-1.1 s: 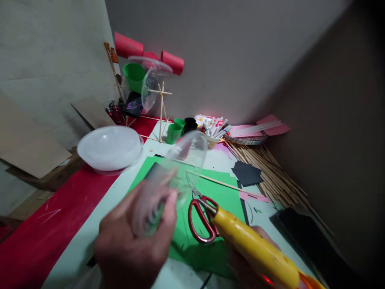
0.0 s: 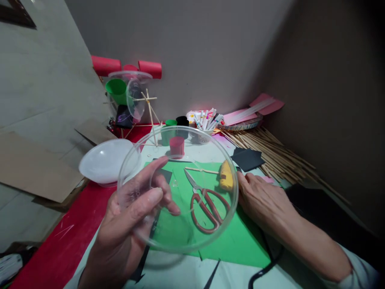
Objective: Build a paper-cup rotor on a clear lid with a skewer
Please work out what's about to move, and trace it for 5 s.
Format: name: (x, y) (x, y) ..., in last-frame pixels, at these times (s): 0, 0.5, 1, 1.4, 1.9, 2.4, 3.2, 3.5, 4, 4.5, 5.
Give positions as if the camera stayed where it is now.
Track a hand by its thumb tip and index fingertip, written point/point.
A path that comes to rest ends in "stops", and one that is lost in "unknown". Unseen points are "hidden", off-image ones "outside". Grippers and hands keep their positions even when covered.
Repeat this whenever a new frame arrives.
clear round plastic lid: (178, 189) (228, 219) (229, 223) (228, 221) (230, 221) (243, 232) (233, 224) (230, 222) (247, 241) (255, 224) (213, 201)
yellow hot glue gun: (227, 177) (254, 199) stops
left hand: (163, 185)/(165, 161) (215, 211)/(213, 190) (214, 212)/(220, 199) (215, 210)/(214, 196) (218, 212)/(215, 198) (226, 221)/(222, 205) (214, 212)/(213, 190) (212, 209)/(208, 188) (221, 218)/(215, 197) (200, 201)/(180, 171) (189, 223)/(213, 191)
right hand: (243, 185)/(237, 184) (227, 215)/(211, 212) (216, 218)/(218, 222) (225, 229)/(225, 226) (224, 221)/(231, 210) (231, 227)/(236, 213) (223, 231)/(223, 206) (218, 218)/(234, 206) (230, 221)/(259, 224) (240, 200)/(264, 205) (207, 192)/(224, 196)

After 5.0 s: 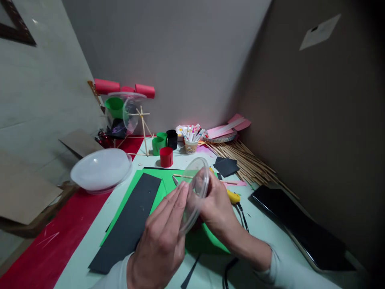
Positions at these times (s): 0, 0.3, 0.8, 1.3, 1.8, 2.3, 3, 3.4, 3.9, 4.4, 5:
clear round plastic lid: (192, 195) (167, 181) (163, 191) (170, 197) (171, 195) (170, 188) (159, 185) (158, 182) (115, 163) (158, 187) (161, 189)
red-handled scissors: (188, 208) (188, 208) (188, 208) (188, 208) (188, 208) (188, 208) (188, 208) (184, 204) (204, 187) (200, 202) (201, 203)
left hand: (174, 216)/(192, 186) (170, 198)/(181, 177) (165, 193)/(171, 177) (174, 202)/(178, 185) (172, 200)/(175, 186) (175, 197)/(177, 181) (153, 186)/(159, 173) (152, 185)/(157, 166) (115, 168)/(116, 148) (154, 187)/(159, 166) (161, 193)/(163, 174)
right hand: (188, 188)/(200, 190) (178, 186)/(178, 201) (184, 185)/(180, 192) (184, 201)/(176, 207) (179, 195)/(176, 207) (185, 198)/(178, 200) (207, 195)/(202, 199) (200, 214)/(190, 211) (210, 198)/(203, 178) (205, 209)/(195, 190) (206, 206)/(198, 196)

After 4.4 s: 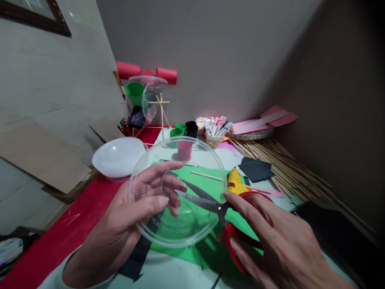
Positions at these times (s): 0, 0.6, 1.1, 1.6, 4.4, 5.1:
clear round plastic lid: (178, 191) (183, 195) (184, 201) (185, 202) (176, 173) (176, 174)
left hand: (174, 191)/(179, 164) (183, 201)/(185, 175) (184, 203)/(190, 192) (185, 200)/(190, 182) (174, 186)/(174, 170) (175, 186)/(174, 173)
right hand: (235, 227)/(224, 199) (239, 225)/(228, 208) (237, 225)/(225, 212) (235, 225)/(222, 213) unknown

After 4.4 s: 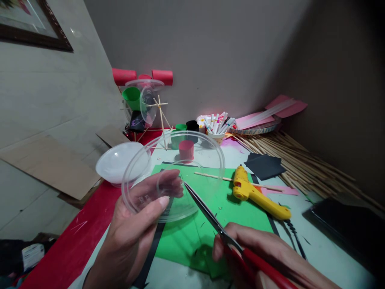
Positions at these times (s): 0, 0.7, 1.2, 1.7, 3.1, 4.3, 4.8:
clear round plastic lid: (174, 177) (174, 178) (176, 186) (177, 198) (177, 184) hidden hidden
left hand: (172, 191)/(171, 174) (174, 190)/(173, 176) (175, 193)/(175, 180) (178, 196)/(180, 188) (176, 186)/(171, 170) unknown

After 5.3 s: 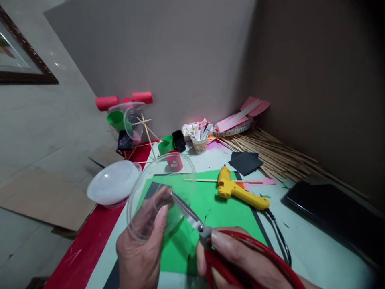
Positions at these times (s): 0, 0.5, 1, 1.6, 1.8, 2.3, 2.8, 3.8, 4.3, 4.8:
clear round plastic lid: (161, 197) (176, 208) (157, 186) (140, 179) (165, 194) (190, 225) (199, 242) (117, 158) (111, 139) (122, 139)
red-handled scissors: (209, 238) (211, 234) (211, 226) (207, 223) (203, 231) hidden hidden (208, 227) stops
left hand: (170, 200)/(165, 191) (162, 220)/(173, 201) (153, 194)/(159, 182) (132, 185)/(133, 172) (162, 196)/(163, 182) (190, 218)/(184, 202) (203, 230)/(203, 214) (113, 157)/(117, 148) (106, 137)/(109, 133) (117, 139)/(119, 130)
right hand: (210, 228)/(200, 279) (207, 227)/(204, 278) (202, 238)/(213, 246) (210, 231)/(208, 231) (214, 240)/(208, 244) (207, 239)/(193, 222) (212, 243)/(213, 248) (230, 145)/(232, 139) (233, 151)/(236, 145) unknown

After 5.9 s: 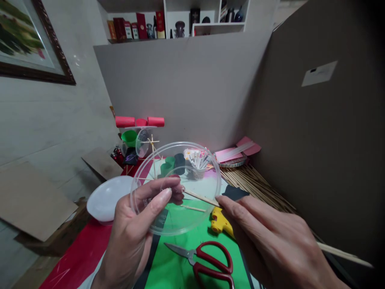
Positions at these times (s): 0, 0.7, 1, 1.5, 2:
clear round plastic lid: (176, 188) (179, 192) (182, 191) (184, 187) (185, 191)
long wooden skewer: (265, 224) (256, 238) (230, 225) (218, 226) (238, 229)
left hand: (176, 186)/(176, 180) (179, 201)/(187, 191) (179, 200)/(193, 192) (180, 197)/(193, 188) (183, 199)/(197, 191)
right hand: (229, 220)/(218, 200) (222, 222)/(213, 224) (211, 208)/(204, 220) (202, 204)/(197, 222) (211, 219)/(198, 217)

